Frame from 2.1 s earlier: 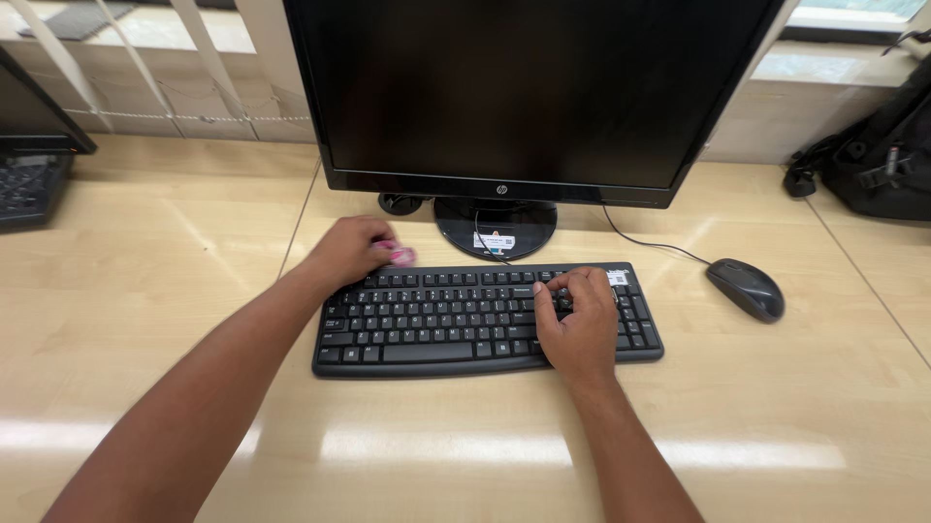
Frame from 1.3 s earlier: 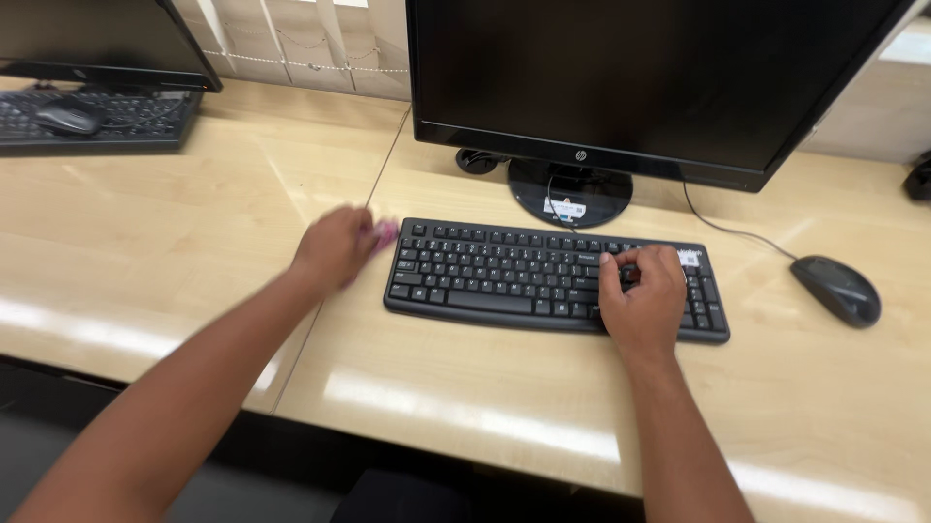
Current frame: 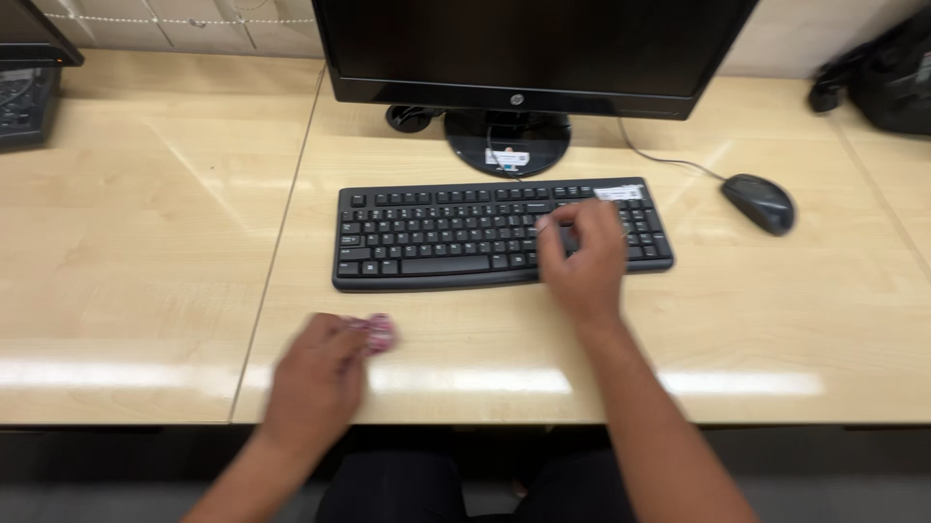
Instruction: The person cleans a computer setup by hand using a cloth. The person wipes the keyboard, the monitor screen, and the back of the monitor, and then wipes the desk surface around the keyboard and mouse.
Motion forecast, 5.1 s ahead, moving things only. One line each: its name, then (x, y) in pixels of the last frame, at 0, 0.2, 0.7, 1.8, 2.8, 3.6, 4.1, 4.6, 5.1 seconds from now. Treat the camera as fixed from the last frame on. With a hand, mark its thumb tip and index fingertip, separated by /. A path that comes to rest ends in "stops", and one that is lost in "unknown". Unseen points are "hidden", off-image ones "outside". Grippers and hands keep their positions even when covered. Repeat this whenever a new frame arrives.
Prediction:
pink patterned cloth: (375, 334) (474, 319) (675, 321) hidden (223, 465) (477, 315) (523, 310) (517, 306) (557, 270)
left hand: (361, 345)/(367, 332) (471, 334)/(467, 318) (407, 234)/(357, 162) (344, 180)/(336, 168) (308, 164)/(328, 180) (459, 305)/(472, 291) (525, 305)/(497, 206) (458, 311)/(472, 304) (532, 342)/(516, 249)
right hand: (546, 219)/(557, 222) (509, 322)/(519, 282) (675, 319)/(686, 290) (427, 395)/(437, 332) (268, 464)/(224, 479) (506, 297)/(507, 295) (534, 257)/(527, 254) (530, 270)/(540, 283) (556, 229)/(539, 228)

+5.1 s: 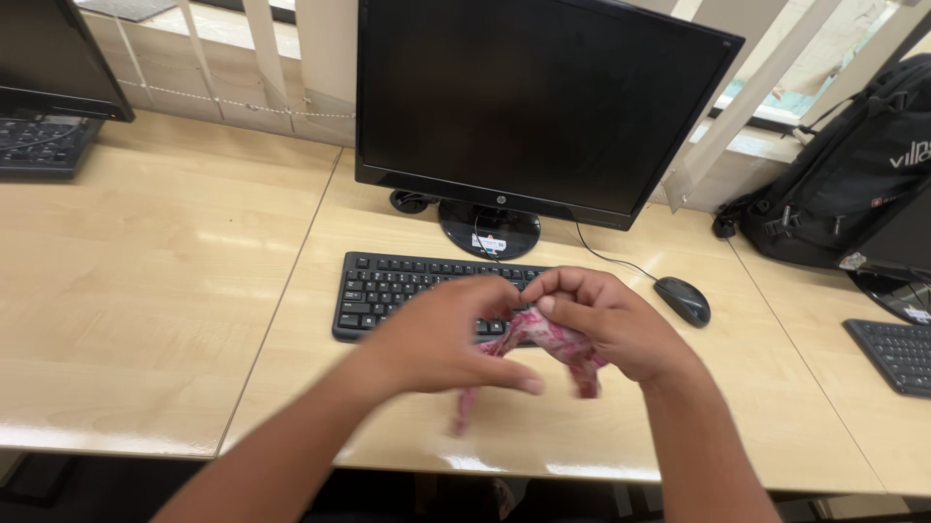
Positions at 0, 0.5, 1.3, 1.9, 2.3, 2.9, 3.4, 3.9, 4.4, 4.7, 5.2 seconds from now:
pink patterned cloth: (538, 334) (541, 357) (508, 323) (461, 310) (548, 301) (570, 288) (569, 280) (634, 230) (571, 223) (520, 223) (647, 144)
black HP monitor: (524, 105) (524, 105) (524, 105) (524, 105) (524, 105) (524, 105) (524, 105) (524, 105) (544, 93) (552, 88) (543, 80)
left hand: (519, 388)/(507, 316) (440, 338)/(451, 332) (448, 287)/(422, 271) (350, 266)/(347, 263) (351, 262)/(352, 266) (346, 264)/(348, 269) (327, 256)/(333, 248) (390, 75)/(360, 52) unknown
right hand: (539, 303)/(525, 302) (588, 347)/(583, 303) (583, 311)/(599, 279) (456, 323)/(471, 290) (533, 302)/(566, 281) (547, 294)/(553, 273) (561, 297)/(557, 278) (626, 231)/(638, 214) (567, 236)/(568, 225) (543, 229)/(540, 216) (652, 161)/(655, 145)

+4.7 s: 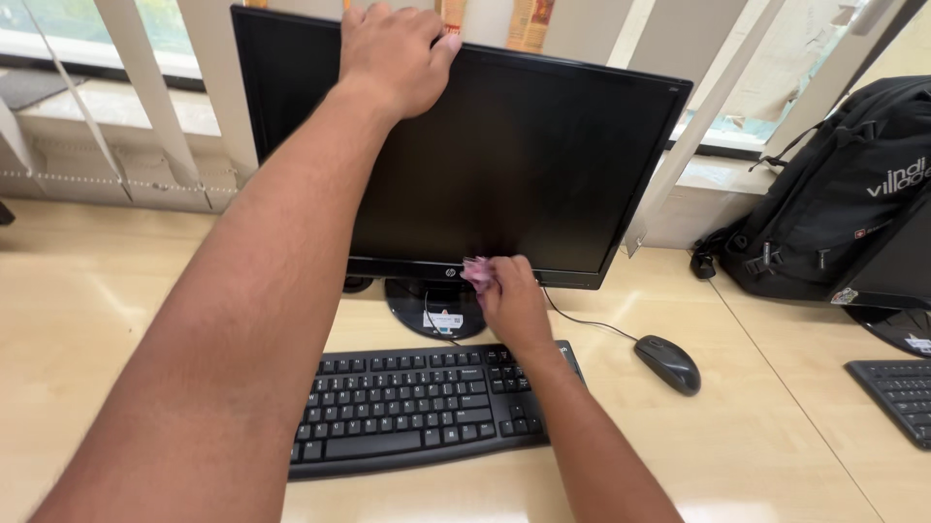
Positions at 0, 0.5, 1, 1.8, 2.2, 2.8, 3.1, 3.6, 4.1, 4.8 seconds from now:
pink patterned cloth: (479, 273) (615, 175) (653, 130) (557, 108) (556, 124) (495, 90) (607, 72) (647, 77) (631, 197) (575, 283)
left hand: (452, 35)/(437, 36) (452, 34)/(438, 40) (453, 38)/(438, 41) (461, 36)/(443, 45) (462, 42)/(442, 42) (452, 42)/(439, 50) (460, 46)/(445, 45) (449, 52)/(440, 50) (445, 67)/(435, 48) (501, 265)/(496, 206)
right hand: (507, 279)/(501, 264) (623, 193)/(625, 175) (658, 135)/(671, 144) (552, 120)/(603, 83) (551, 139)/(607, 103) (512, 85)/(527, 35) (627, 57)/(626, 53) (646, 60)/(642, 71) (633, 194)/(614, 200) (579, 274)/(572, 272)

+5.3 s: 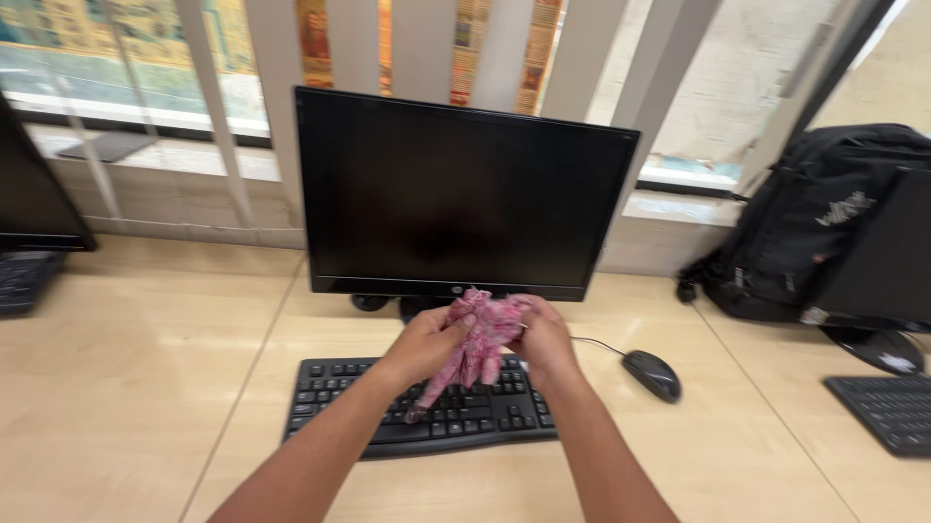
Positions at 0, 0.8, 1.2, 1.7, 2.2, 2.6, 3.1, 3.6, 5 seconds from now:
pink patterned cloth: (477, 334) (428, 376) (386, 407) (309, 384) (307, 392) (303, 394) (303, 400) (382, 407) (547, 455)
black HP monitor: (461, 200) (461, 200) (461, 200) (461, 200) (457, 202) (461, 210) (463, 247) (494, 256) (600, 269)
left hand: (472, 321)/(482, 323) (408, 365)/(448, 357) (369, 369)/(405, 355) (328, 347)/(341, 325) (299, 353)/(319, 331) (313, 351)/(324, 328) (316, 360)/(332, 356) (412, 384)/(425, 376) (588, 416)/(587, 428)
right hand: (522, 310)/(509, 298) (475, 304)/(472, 303) (387, 305)/(386, 307) (294, 107)/(342, 43) (306, 121)/(326, 95) (327, 148)/(351, 124) (386, 194)/(395, 154) (477, 211)/(499, 191) (649, 309)/(659, 217)

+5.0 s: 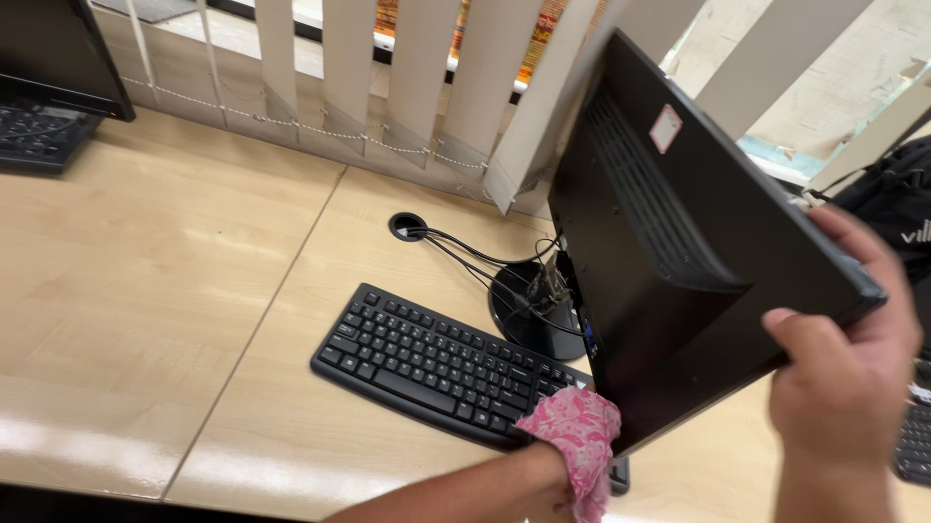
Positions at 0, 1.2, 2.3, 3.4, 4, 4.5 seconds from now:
pink patterned cloth: (576, 433) (619, 177) (583, 126) (670, 116) (536, 185) (574, 135)
black HP monitor: (676, 254) (692, 257) (672, 259) (651, 271) (659, 248) (668, 246)
left hand: (630, 403)/(623, 415) (663, 213)/(675, 166) (627, 132)/(628, 98) (729, 183)/(758, 166) (585, 216)/(588, 165) (614, 154)/(610, 115)
right hand: (780, 317)/(821, 213) (722, 70)/(718, 86) (624, 56)/(637, 51) (619, 48)/(615, 70) (600, 61)/(620, 30) (629, 37)/(646, 43)

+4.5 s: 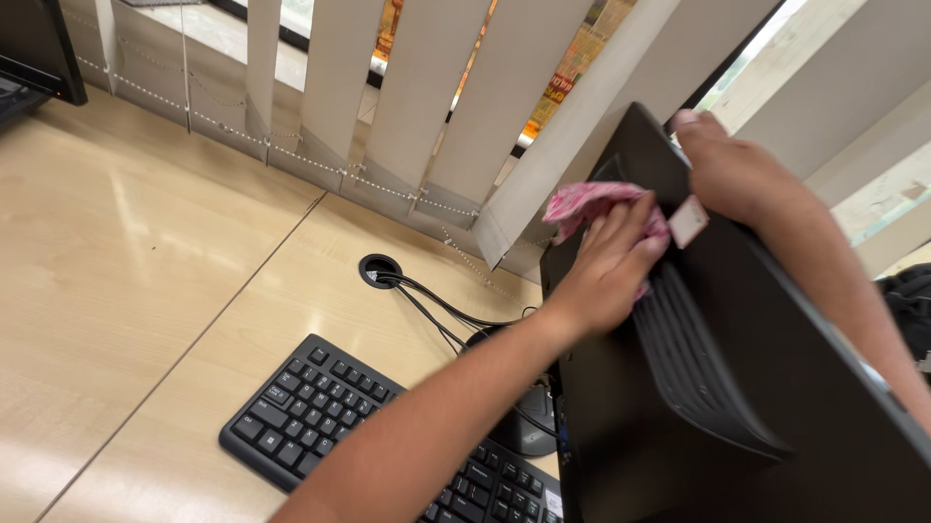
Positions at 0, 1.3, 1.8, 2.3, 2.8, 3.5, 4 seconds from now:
pink patterned cloth: (604, 211) (624, 316) (567, 278) (545, 314) (533, 304) (558, 294) (525, 292)
black HP monitor: (698, 349) (709, 346) (704, 347) (696, 336) (684, 329) (690, 327) (690, 321)
left hand: (650, 240)/(647, 194) (654, 380)/(651, 308) (586, 289)/(589, 267) (562, 380)/(566, 344) (565, 345)/(560, 320) (560, 299)/(561, 294) (552, 325)/(559, 324)
right hand: (680, 113)/(694, 121) (679, 130)/(680, 134) (676, 131)/(687, 126) (667, 136)/(677, 127) (666, 142)/(674, 136) (664, 137)/(672, 131) (663, 141)/(678, 129)

